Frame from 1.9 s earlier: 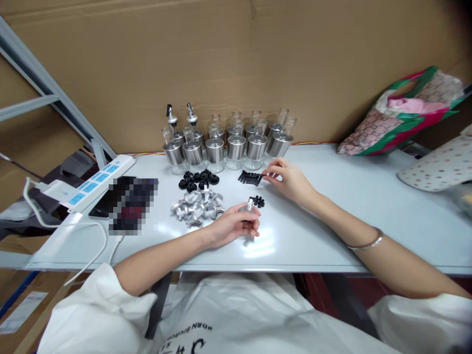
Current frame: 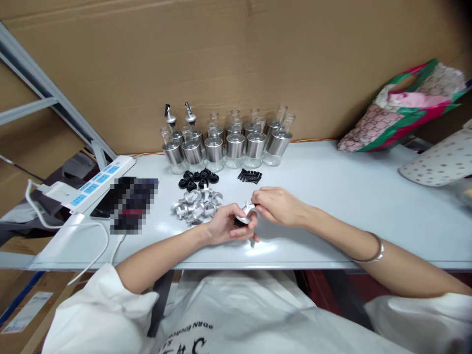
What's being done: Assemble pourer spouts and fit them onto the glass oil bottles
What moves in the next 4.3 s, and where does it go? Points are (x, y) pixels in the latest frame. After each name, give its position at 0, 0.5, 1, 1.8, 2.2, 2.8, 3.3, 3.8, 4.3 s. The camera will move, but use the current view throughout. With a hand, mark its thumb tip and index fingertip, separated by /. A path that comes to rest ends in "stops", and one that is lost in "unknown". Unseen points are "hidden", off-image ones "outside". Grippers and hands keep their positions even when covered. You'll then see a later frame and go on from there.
silver pourer spout body: (246, 213) (246, 214) (252, 214) (253, 221) (253, 222) (245, 202) stops
black ribbed rubber stopper: (240, 223) (243, 224) (252, 225) (249, 230) (251, 232) (243, 211) stops
small black spout cap: (251, 199) (253, 200) (253, 198) (267, 178) (275, 168) (264, 185) (259, 191) hidden hidden
left hand: (246, 215)/(250, 229) (251, 216)/(253, 226) (258, 218)/(257, 217) (251, 218)/(261, 229) (253, 221)/(265, 230) (243, 195)/(255, 213) stops
right hand: (254, 206)/(254, 211) (254, 204)/(263, 213) (255, 200)/(263, 212) (263, 212)/(264, 215) (278, 172)/(274, 174) (262, 186)/(264, 188) (265, 191)/(255, 191) (265, 202)/(254, 197) (258, 206)/(249, 193)

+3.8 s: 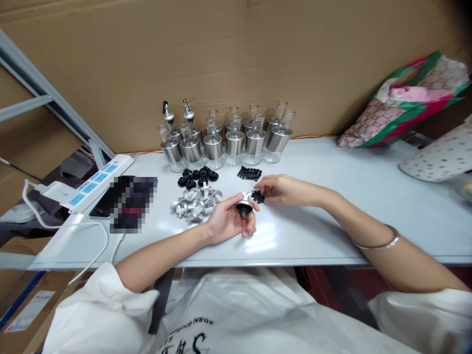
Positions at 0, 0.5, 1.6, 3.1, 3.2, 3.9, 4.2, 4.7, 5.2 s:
right hand: (264, 199)/(254, 194) (258, 204)/(249, 191) (256, 202)/(253, 201) (261, 207)/(254, 199) (261, 206)/(254, 198) (256, 206)/(252, 208) (261, 208)/(255, 207) (257, 205)/(254, 209) (261, 202)/(257, 205)

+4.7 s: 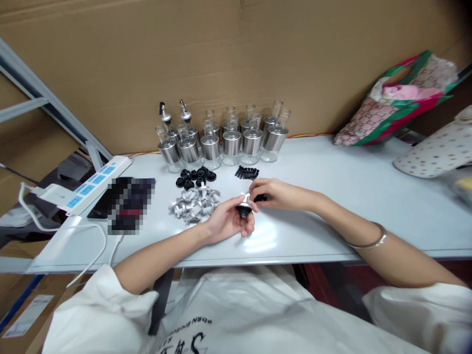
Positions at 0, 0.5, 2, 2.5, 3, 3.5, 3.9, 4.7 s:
silver pourer spout body: (245, 201) (245, 201) (245, 199) (245, 199) (245, 198) (242, 209) (246, 215) (249, 213)
left hand: (247, 195)/(255, 211) (247, 196)/(255, 212) (251, 197)/(255, 212) (252, 199)/(255, 212) (253, 200)/(255, 213) (261, 227)/(249, 219) (263, 235)/(264, 234) (267, 232)/(238, 225)
right hand: (254, 204)/(251, 208) (258, 201)/(254, 204) (256, 201)/(252, 200) (258, 200)/(253, 201) (254, 200)/(252, 198) (253, 206)/(242, 202) (256, 212)/(250, 211) (252, 206)/(268, 214)

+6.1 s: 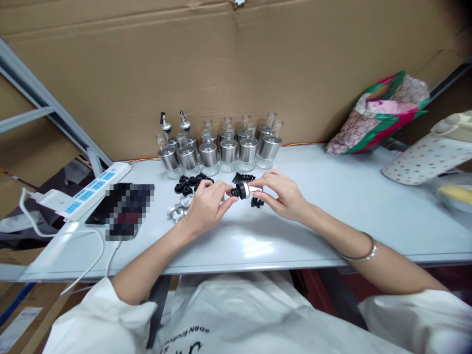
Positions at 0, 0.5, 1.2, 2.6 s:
silver pourer spout body: (249, 190) (249, 191) (249, 189) (237, 198)
black ribbed rubber stopper: (238, 191) (233, 194) (185, 178) hidden
left hand: (235, 199)/(232, 194) (231, 196)/(229, 195) (190, 178)/(190, 179) (189, 188)/(184, 182)
right hand: (254, 193)/(249, 191) (256, 193)/(250, 192) (256, 191)/(248, 190) (247, 198)/(246, 202)

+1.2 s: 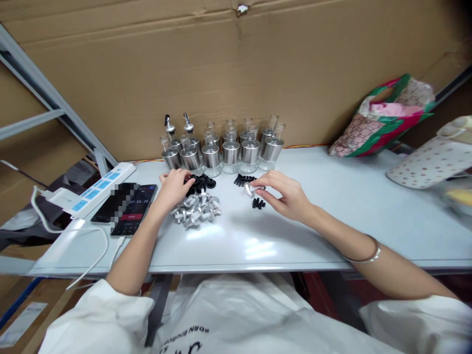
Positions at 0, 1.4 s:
silver pourer spout body: (250, 190) (239, 198)
right hand: (257, 191)/(250, 190) (249, 199)/(247, 203)

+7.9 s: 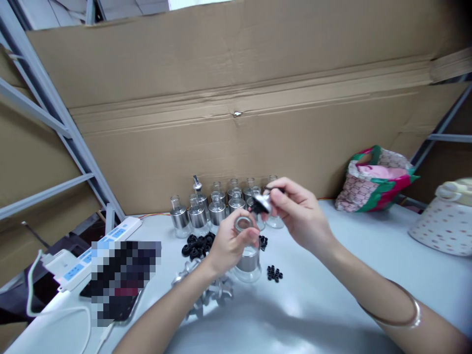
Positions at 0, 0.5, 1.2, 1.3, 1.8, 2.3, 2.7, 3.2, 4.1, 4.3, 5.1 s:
glass oil bottle with steel sleeve: (248, 256) (172, 216) (184, 210) stops
silver pourer spout with black stopper: (261, 203) (294, 182) (287, 191) (283, 193) (245, 232) (240, 266) (243, 279) (245, 283) (233, 254) (233, 253) (237, 256)
black spout lever: (276, 189) (312, 168) (304, 179) (299, 181) (253, 222) (249, 265) (254, 279) (255, 278) (275, 241) (275, 247) (289, 261)
left hand: (256, 226)/(253, 226) (166, 178)/(166, 188) (185, 193)/(178, 193) (187, 195)/(175, 189) (211, 220)/(202, 198) (255, 281)/(238, 269) (262, 312)/(241, 275) (261, 298)/(242, 285) (232, 259)/(232, 244) (236, 260)/(230, 244) (239, 264)/(233, 248)
right hand: (269, 193)/(269, 197) (305, 172)/(303, 175) (296, 183)/(297, 185) (292, 185)/(293, 187) (248, 227)/(247, 227) (250, 269)/(243, 265) (250, 282)/(247, 270) (252, 285)/(248, 275) (281, 239)/(270, 239) (280, 242)/(273, 247) (286, 251)/(278, 253)

